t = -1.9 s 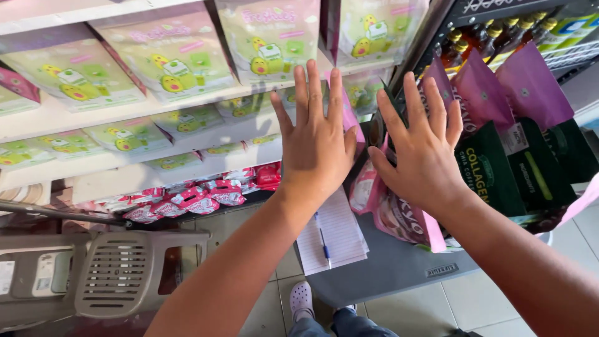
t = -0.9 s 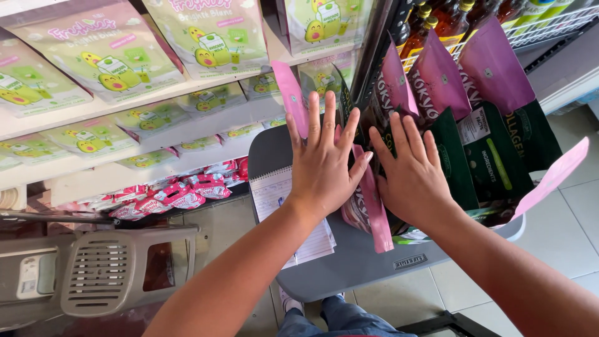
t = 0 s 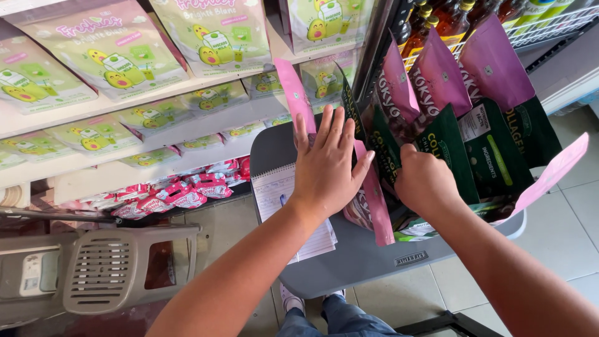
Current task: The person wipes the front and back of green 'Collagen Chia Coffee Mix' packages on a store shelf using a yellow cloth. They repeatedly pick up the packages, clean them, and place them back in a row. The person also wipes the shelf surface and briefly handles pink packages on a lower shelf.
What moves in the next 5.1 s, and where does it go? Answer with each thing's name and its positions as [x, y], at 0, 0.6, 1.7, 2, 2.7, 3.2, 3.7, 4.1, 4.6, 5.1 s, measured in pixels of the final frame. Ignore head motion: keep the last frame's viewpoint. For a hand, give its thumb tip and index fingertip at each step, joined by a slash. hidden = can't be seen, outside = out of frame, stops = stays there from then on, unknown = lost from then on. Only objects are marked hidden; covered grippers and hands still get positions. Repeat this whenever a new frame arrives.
green Collagen Chia Coffee Mix pouch: [387, 157] [381, 146] [338, 38] [284, 8] [44, 26] [57, 114] [144, 99] [215, 101] [227, 107] [245, 121]
green Collagen Chia Coffee Mix pouch: [352, 108] [340, 106] [292, 25] [245, 9] [39, 23] [7, 108] [127, 108] [205, 110] [221, 108] hidden
left hand: [371, 156]/[347, 121] [370, 130]/[356, 133] [310, 51]/[308, 31] [267, 35]/[261, 7] [48, 46]/[31, 9] outside [132, 121]/[137, 105] [211, 123]/[214, 110] [232, 125]/[234, 107] [213, 107]/[231, 97]
right hand: [405, 172]/[411, 156] [392, 151]/[401, 145] [354, 39]/[360, 34] [287, 26]/[289, 14] [41, 47]/outside [39, 83]/[33, 79] [145, 74]/[139, 71] [221, 85]/[223, 87] [232, 87]/[233, 86] [217, 76]/[219, 69]

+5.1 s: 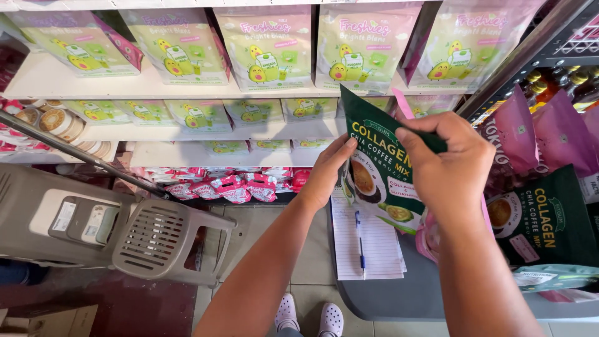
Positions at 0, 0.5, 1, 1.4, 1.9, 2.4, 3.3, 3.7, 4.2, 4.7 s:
green Collagen Chia Coffee Mix pouch: [386, 164] [386, 152] [329, 115] [270, 98] [181, 66] [152, 36] outside outside outside outside
left hand: [350, 141]/[359, 132] [346, 134]/[349, 134] [286, 104]/[290, 113] [232, 104]/[241, 107] [146, 72]/[157, 64] [129, 58]/[123, 46] outside outside outside outside
right hand: [405, 130]/[412, 126] [416, 97]/[428, 90] [342, 143]/[358, 112] [285, 119]/[297, 92] [200, 89]/[214, 64] [180, 67]/[214, 3] outside outside outside outside

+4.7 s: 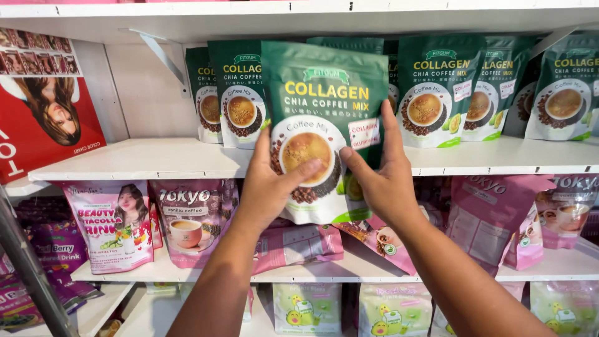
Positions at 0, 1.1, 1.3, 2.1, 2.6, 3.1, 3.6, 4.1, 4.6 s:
green Collagen Chia Coffee Mix pouch: [324, 131] [246, 132] [258, 134] [303, 138] [294, 145] [292, 150] [274, 145] [275, 146] [280, 144]
yellow cloth with black trim: hidden [330, 163] [365, 127] [345, 100] [365, 108] [370, 126] [333, 139] [303, 150] [329, 148]
left hand: [319, 163]/[295, 125] [246, 148]/[232, 131] [258, 152]/[243, 134] [306, 165]/[286, 143] [295, 167]/[280, 146] [288, 168]/[278, 149] [273, 164]/[267, 143] [253, 149]/[267, 146] [250, 143]/[260, 143]
right hand: [345, 153]/[386, 104] [314, 150]/[322, 127] [371, 113]/[386, 100] [357, 122]/[367, 86] [367, 126]/[384, 98] [373, 134]/[389, 106] [342, 157]/[346, 122] [306, 167]/[299, 127] [335, 163]/[331, 130]

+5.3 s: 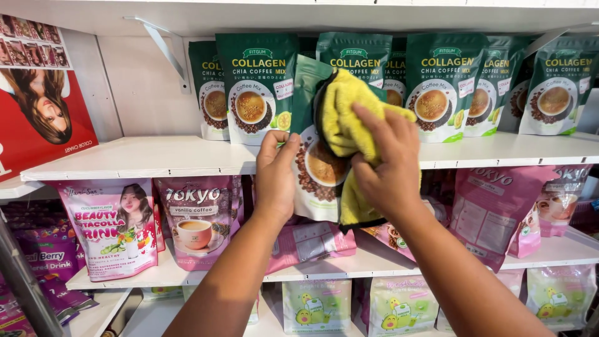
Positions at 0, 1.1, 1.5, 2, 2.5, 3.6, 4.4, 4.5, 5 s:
green Collagen Chia Coffee Mix pouch: [318, 142] [326, 118] [348, 112] [359, 131] [332, 135] [327, 124] [315, 130] [312, 114] [278, 128]
yellow cloth with black trim: [358, 140] [382, 139] [378, 162] [404, 217] [438, 134] [427, 139] [390, 163] [361, 170] [402, 129]
left hand: [293, 138]/[292, 144] [296, 126]/[293, 133] [343, 117]/[339, 115] [326, 135]/[313, 110] [290, 131]/[305, 132] [288, 127]/[302, 120] [287, 128]/[299, 122] [280, 129]/[292, 120] [234, 128]/[245, 121]
right hand: [361, 157]/[357, 110] [384, 139]/[396, 102] [359, 127]/[378, 99] [394, 135]/[368, 129] [425, 109]/[450, 80] [412, 142]/[415, 101] [370, 175]/[347, 137] [344, 206]/[308, 187] [397, 143]/[396, 101]

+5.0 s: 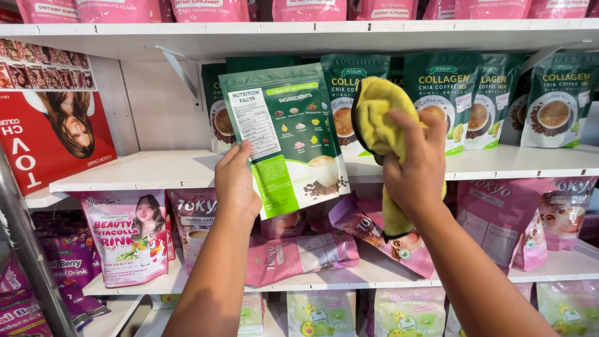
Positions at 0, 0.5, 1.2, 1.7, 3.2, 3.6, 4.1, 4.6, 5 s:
green Collagen Chia Coffee Mix pouch: [285, 140] [299, 146] [370, 140] [370, 130] [462, 138] [549, 135] [598, 109] [595, 100] [585, 102]
yellow cloth with black trim: [391, 140] [394, 179] [384, 176] stops
left hand: [246, 141]/[256, 134] [257, 147]/[268, 142] [330, 150]/[314, 134] [353, 138]/[372, 123] [418, 166]/[401, 148] [504, 168]/[498, 164] [560, 158]/[551, 137] [560, 143]/[552, 126] [556, 140]/[553, 122]
right hand: [396, 154]/[394, 115] [360, 144]/[362, 124] [406, 145]/[386, 145] [383, 157]/[391, 122] [475, 177]/[527, 127] [565, 189]/outside [592, 166]/outside [595, 148]/outside [585, 143]/outside

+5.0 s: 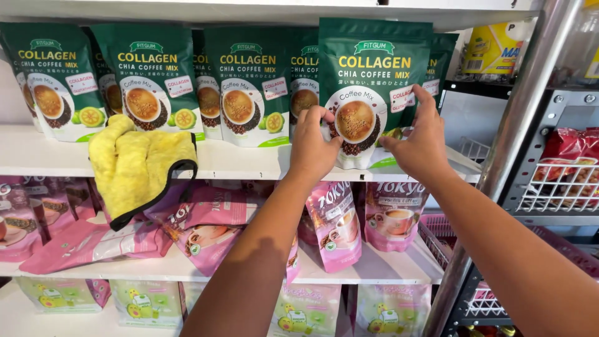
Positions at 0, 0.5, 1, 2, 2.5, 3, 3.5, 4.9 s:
green Collagen Chia Coffee Mix pouch: [373, 94] [362, 95] [356, 94] [363, 93] [361, 92] [362, 94] [362, 94] [374, 119]
left hand: [341, 138]/[329, 117] [333, 131]/[329, 116] [335, 143]/[324, 116] [341, 153]/[329, 116] [339, 155]/[329, 117] [338, 154]/[329, 117] [338, 155]/[330, 118] [322, 175]/[291, 137]
right hand: [381, 143]/[418, 87] [374, 133]/[400, 86] [366, 137]/[394, 91] [364, 137]/[403, 94] [364, 139]/[402, 93] [364, 139]/[400, 95] [364, 139]/[400, 97] [330, 205]/[349, 146]

